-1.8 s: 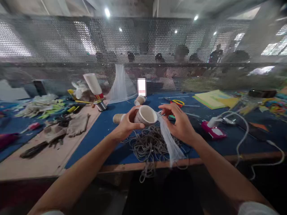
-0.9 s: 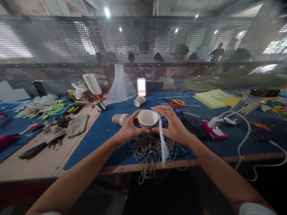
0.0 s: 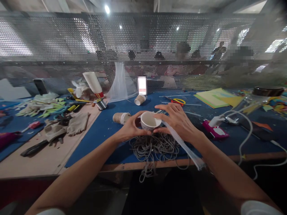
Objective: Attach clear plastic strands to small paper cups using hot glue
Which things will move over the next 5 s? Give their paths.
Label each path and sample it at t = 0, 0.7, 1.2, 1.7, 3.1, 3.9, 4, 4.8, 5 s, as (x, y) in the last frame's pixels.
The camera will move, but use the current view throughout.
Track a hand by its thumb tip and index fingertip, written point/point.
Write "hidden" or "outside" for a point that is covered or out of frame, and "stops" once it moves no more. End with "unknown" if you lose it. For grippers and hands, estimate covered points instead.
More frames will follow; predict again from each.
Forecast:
strip of clear plastic strands: (181, 142) (177, 148) (179, 143) (181, 136) (189, 123) (185, 113) (185, 121) (180, 142) (181, 143)
right hand: (156, 131)/(153, 117) (155, 133)/(149, 117) (157, 130)/(153, 118) (152, 130)/(154, 109) (162, 120)/(160, 118) (155, 132)/(157, 110) (157, 132)/(157, 113) (157, 131)/(154, 120) (157, 131)/(153, 119)

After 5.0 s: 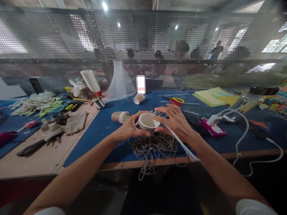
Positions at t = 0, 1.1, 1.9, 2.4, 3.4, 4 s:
paper cup with white rim: (149, 123) (148, 120) (153, 126) (157, 132) (158, 132) (154, 124)
strip of clear plastic strands: (179, 141) (180, 129) (186, 120) (186, 135) (183, 134) (176, 128)
left hand: (150, 135)/(151, 114) (152, 134)/(149, 111) (151, 134)/(151, 118) (151, 133)/(157, 126) (152, 132)/(161, 125) (156, 133)/(153, 115)
right hand: (156, 130)/(152, 118) (154, 128)/(154, 111) (164, 117)/(161, 115) (165, 124)/(161, 116) (164, 123)/(160, 116) (164, 114)/(162, 109)

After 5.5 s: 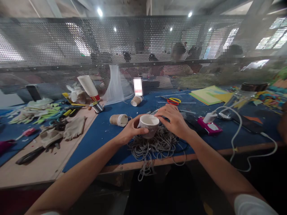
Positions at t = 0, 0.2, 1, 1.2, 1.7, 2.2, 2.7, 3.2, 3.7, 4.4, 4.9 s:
paper cup with white rim: (149, 125) (148, 124) (148, 125) (148, 124) (149, 125) (152, 130) (150, 132) (146, 114) (146, 118) (152, 123) (143, 112)
strip of clear plastic strands: (161, 121) (160, 120) (171, 105) (167, 107) (172, 127) (170, 128) (173, 139) (168, 125) (160, 121) hidden hidden
left hand: (149, 131)/(150, 116) (148, 131)/(150, 116) (148, 130)/(149, 116) (148, 131)/(149, 116) (150, 135)/(149, 116) (153, 141)/(151, 121) (155, 144)/(147, 121) (148, 122)/(145, 105) (148, 123)/(146, 109) (153, 131)/(150, 115) (145, 118)/(138, 106)
right hand: (159, 117)/(155, 117) (161, 117)/(152, 117) (158, 117)/(153, 120) (160, 118)/(152, 120) (154, 116)/(154, 118) (156, 118)/(158, 118) (157, 123)/(157, 118) (154, 109)/(152, 107) (157, 109)/(152, 108) (153, 115)/(152, 114) (151, 115)/(154, 108)

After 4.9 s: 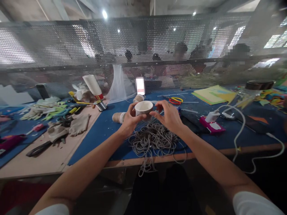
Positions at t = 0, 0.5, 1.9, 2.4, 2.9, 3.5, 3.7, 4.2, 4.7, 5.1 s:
paper cup with white rim: (144, 110) (147, 111) (146, 120) (146, 119) (146, 120) (146, 120) (145, 121) (144, 122) (146, 120) (146, 118)
strip of clear plastic strands: hidden (168, 98) (159, 100) (160, 99) (160, 100) (160, 100) (158, 100) (159, 104) (159, 101) (163, 99)
left hand: (146, 115)/(140, 104) (139, 108)/(142, 106) (141, 113)/(141, 114) (141, 113)/(141, 113) (141, 114)/(141, 115) (141, 114)/(141, 114) (140, 114)/(141, 116) (141, 115)/(140, 116) (141, 115)/(141, 115) (140, 114)/(140, 112)
right hand: (152, 112)/(155, 106) (149, 120)/(150, 105) (149, 128)/(145, 112) (150, 128)/(146, 112) (149, 128)/(145, 114) (149, 128)/(146, 114) (149, 129)/(144, 115) (148, 131)/(145, 116) (149, 129)/(145, 114) (150, 126)/(147, 110)

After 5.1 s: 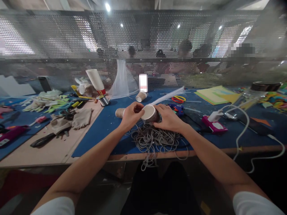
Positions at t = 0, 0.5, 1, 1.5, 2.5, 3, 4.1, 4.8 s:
paper cup with white rim: (150, 114) (150, 111) (149, 111) (149, 112) (149, 110) (151, 108) (152, 108) (151, 113)
strip of clear plastic strands: (168, 96) (169, 100) (163, 106) (159, 107) (162, 113) (167, 104) (174, 92) (167, 92)
left hand: (144, 111)/(144, 108) (144, 111)/(145, 107) (144, 108)/(142, 108) (144, 109)/(142, 109) (147, 112)/(144, 108) (145, 110)/(143, 108) (153, 117)/(148, 99) (147, 109)/(145, 108)
right hand: (154, 123)/(151, 107) (155, 119)/(153, 105) (155, 119)/(151, 104) (154, 119)/(150, 106) (157, 113)/(152, 101) (156, 115)/(154, 100) (153, 116)/(157, 101) (154, 121)/(151, 105)

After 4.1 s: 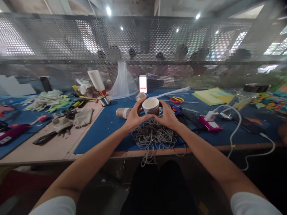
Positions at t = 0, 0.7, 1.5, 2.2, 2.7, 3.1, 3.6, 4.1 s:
paper cup with white rim: (151, 107) (150, 112) (148, 114) (149, 108) (149, 109) (151, 111) (154, 114) (154, 116)
strip of clear plastic strands: (171, 93) (165, 93) (155, 93) (167, 91) (173, 95) (176, 92) (156, 93) (161, 109)
left hand: (152, 116)/(147, 99) (147, 108)/(144, 108) (144, 109)/(141, 111) (153, 117)/(146, 103) (152, 115)/(148, 103) (152, 118)/(151, 104) (154, 122)/(153, 104) (154, 125)/(155, 106)
right hand: (152, 115)/(156, 100) (153, 120)/(150, 104) (152, 122)/(148, 106) (149, 117)/(154, 101) (158, 105)/(158, 95) (161, 101)/(159, 102) (159, 102)/(159, 103) (158, 104)/(157, 107)

